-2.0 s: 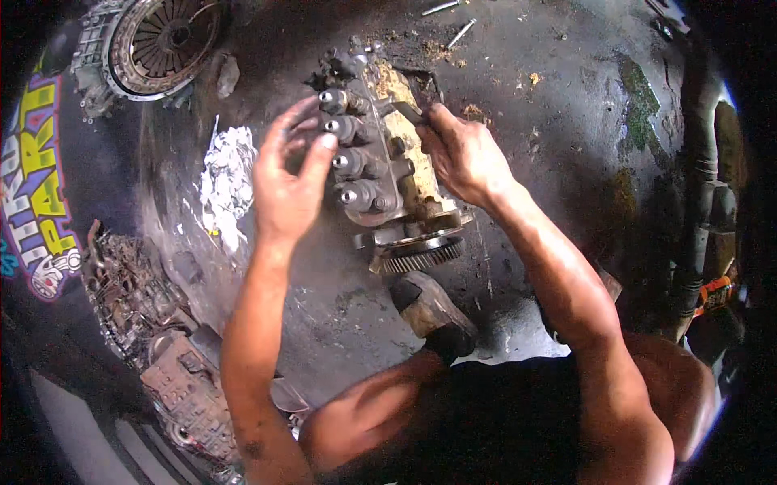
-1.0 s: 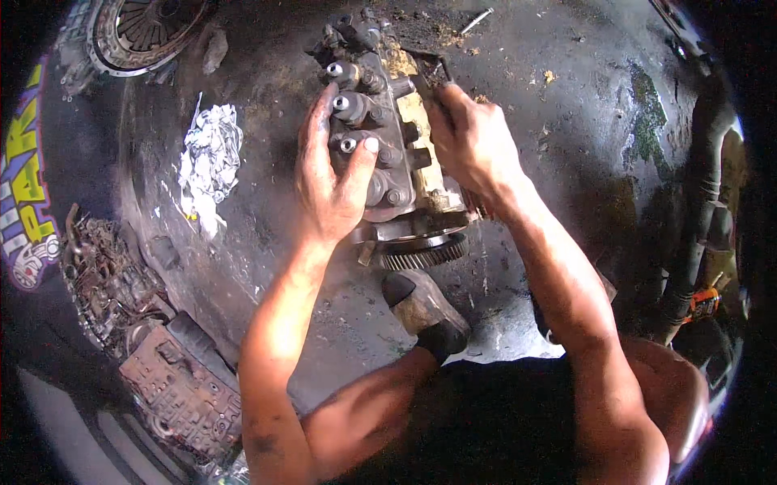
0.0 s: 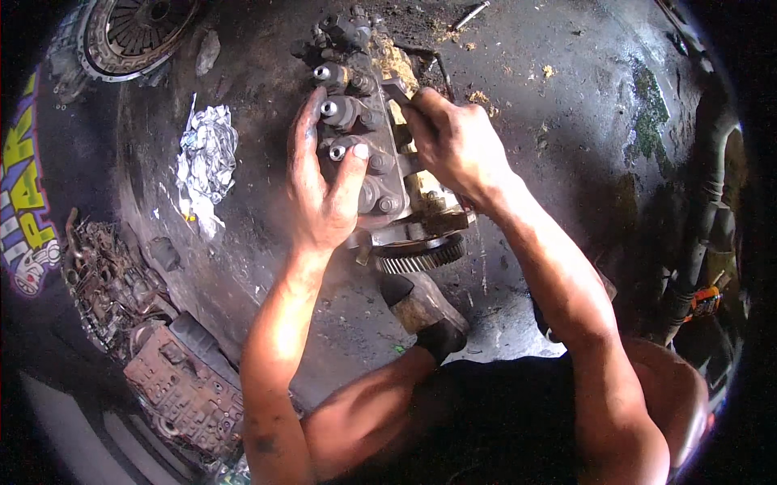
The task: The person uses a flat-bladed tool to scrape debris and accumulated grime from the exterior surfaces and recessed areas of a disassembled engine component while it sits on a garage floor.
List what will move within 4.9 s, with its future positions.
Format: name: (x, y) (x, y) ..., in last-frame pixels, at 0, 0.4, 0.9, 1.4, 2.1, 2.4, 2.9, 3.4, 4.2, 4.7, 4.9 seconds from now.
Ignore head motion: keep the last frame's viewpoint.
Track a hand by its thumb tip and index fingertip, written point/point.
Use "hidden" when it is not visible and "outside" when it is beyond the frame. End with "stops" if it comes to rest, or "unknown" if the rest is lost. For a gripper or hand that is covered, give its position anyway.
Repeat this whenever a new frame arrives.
right hand: (411, 109)/(420, 109) (412, 113)/(423, 116) (426, 121)/(430, 113) (426, 120)/(428, 110) (411, 114)/(415, 105) (408, 116)/(415, 110) (402, 107)/(415, 109) (406, 112)/(413, 106) (418, 110)/(414, 92) (417, 110)/(421, 97) (423, 100)/(425, 91)

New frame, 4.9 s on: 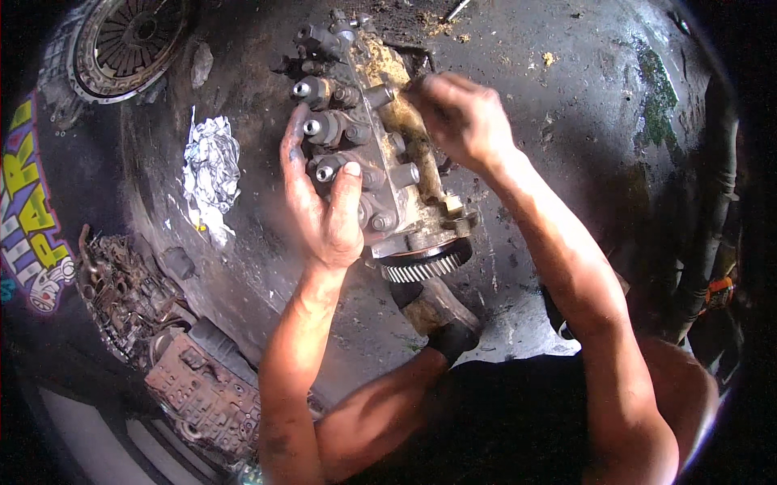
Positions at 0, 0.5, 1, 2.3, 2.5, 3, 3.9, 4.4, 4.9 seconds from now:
flat-bladed scraper knife: (409, 91) (405, 134) (428, 124) hidden hidden hidden (421, 111) (422, 143) (408, 121)
left hand: (353, 162)/(308, 102) (360, 180)/(309, 105) (373, 290)/(316, 231) (358, 299)/(330, 273) (366, 294)/(338, 267) (373, 291)/(353, 271) (378, 302)/(365, 288) stops
right hand: (417, 99)/(418, 90) (437, 133)/(413, 120) (460, 126)/(438, 108) (479, 123)/(446, 119) (476, 117)/(467, 110) (473, 129)/(435, 124) (452, 122)/(429, 113) (448, 119)/(434, 109) (422, 125)/(427, 118)

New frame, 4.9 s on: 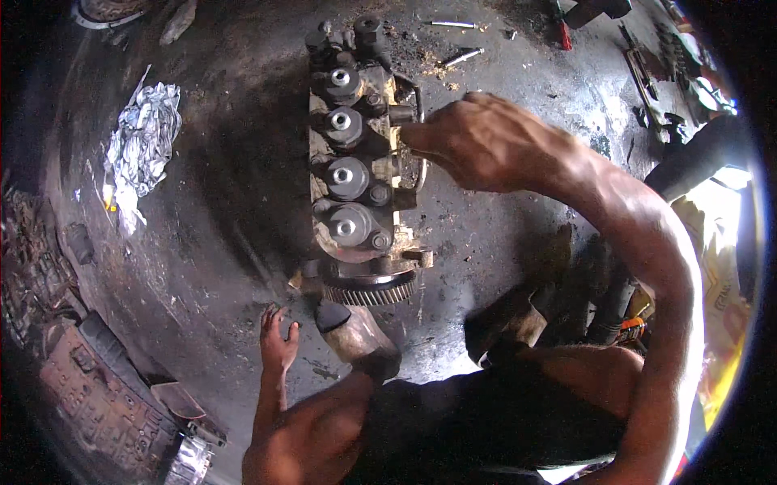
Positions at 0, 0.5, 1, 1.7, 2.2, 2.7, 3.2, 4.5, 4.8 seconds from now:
flat-bladed scraper knife: (407, 149) hidden hidden hidden (457, 176) (429, 191) (427, 184) (402, 194) (424, 201)
left hand: (291, 324)/(280, 308) (299, 321)/(288, 305) (300, 319)/(289, 303) (302, 324)/(292, 310) (302, 326)/(290, 311) (314, 316)/(302, 297) (313, 316)/(302, 298) (306, 322)/(294, 306) (312, 316)/(300, 300)
right hand: (422, 157)/(423, 152) (426, 163)/(414, 158) (423, 176)/(415, 157) (442, 169)/(435, 167) (461, 182)/(468, 173) (473, 223)/(438, 191) (476, 216)/(445, 186) (473, 224)/(424, 199) (472, 223)/(434, 198)

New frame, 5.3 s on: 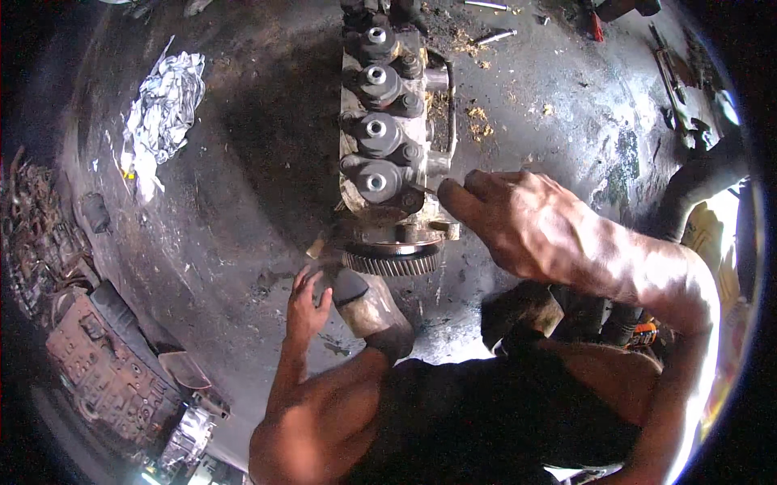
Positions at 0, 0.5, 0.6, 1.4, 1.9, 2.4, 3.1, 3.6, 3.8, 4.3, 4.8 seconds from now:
flat-bladed scraper knife: (432, 193) (471, 204) (474, 176) (473, 202) (465, 161) (443, 188) (442, 187) (441, 194) (429, 184) (442, 192) (453, 258)
right hand: (483, 212)/(450, 182) (504, 209)/(472, 175) (515, 208)/(481, 175) (503, 206)/(471, 181) (523, 199)/(481, 174) (531, 192)/(488, 182) (504, 201)/(469, 174) (519, 203)/(474, 190) (519, 175)/(463, 160) (533, 207)/(484, 187) (515, 276)/(473, 249)

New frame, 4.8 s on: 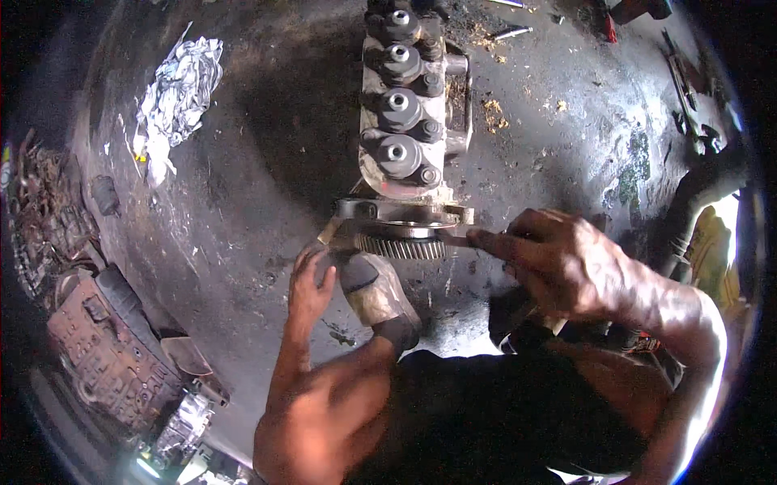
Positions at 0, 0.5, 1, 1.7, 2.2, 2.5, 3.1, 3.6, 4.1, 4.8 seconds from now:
flat-bladed scraper knife: (464, 241) (432, 211) (449, 209) (430, 221) (431, 219) (446, 206) (433, 228) (407, 253) (378, 248) (392, 8)
left hand: (333, 265)/(322, 248) (328, 245)/(317, 226) (329, 230)/(316, 218) (332, 226)/(319, 216) (339, 221)/(329, 204) (369, 222)/(357, 188) (363, 233)/(359, 205) (371, 236)/(368, 211) (363, 232)/(361, 209) (315, 174)/(309, 145)
right hand: (524, 261)/(484, 232) (484, 252)/(447, 203) (484, 262)/(449, 208) (462, 275)/(419, 221) (452, 278)/(412, 232) (447, 268)/(418, 208) (428, 276)/(422, 213) (422, 286)/(416, 226) (399, 287)/(386, 244) (435, 47)/(417, 14)

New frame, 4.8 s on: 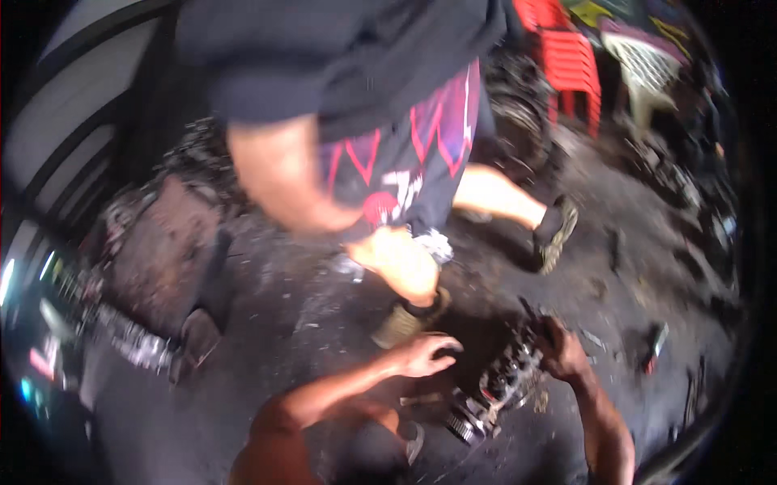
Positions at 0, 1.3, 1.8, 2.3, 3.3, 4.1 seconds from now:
flat-bladed scraper knife: (534, 318) hidden hidden (600, 381) (540, 375) (544, 370)
left hand: (453, 361)/(459, 348) (496, 408)/(507, 385) (491, 392)/(500, 372) (499, 406)/(509, 383) (454, 382)/(479, 351) (459, 381)/(481, 355)
right hand: (536, 344)/(541, 325) (586, 373)/(589, 359) (582, 373)/(579, 369) (591, 377)/(592, 367) (549, 392)/(550, 379) (552, 383)/(561, 373)

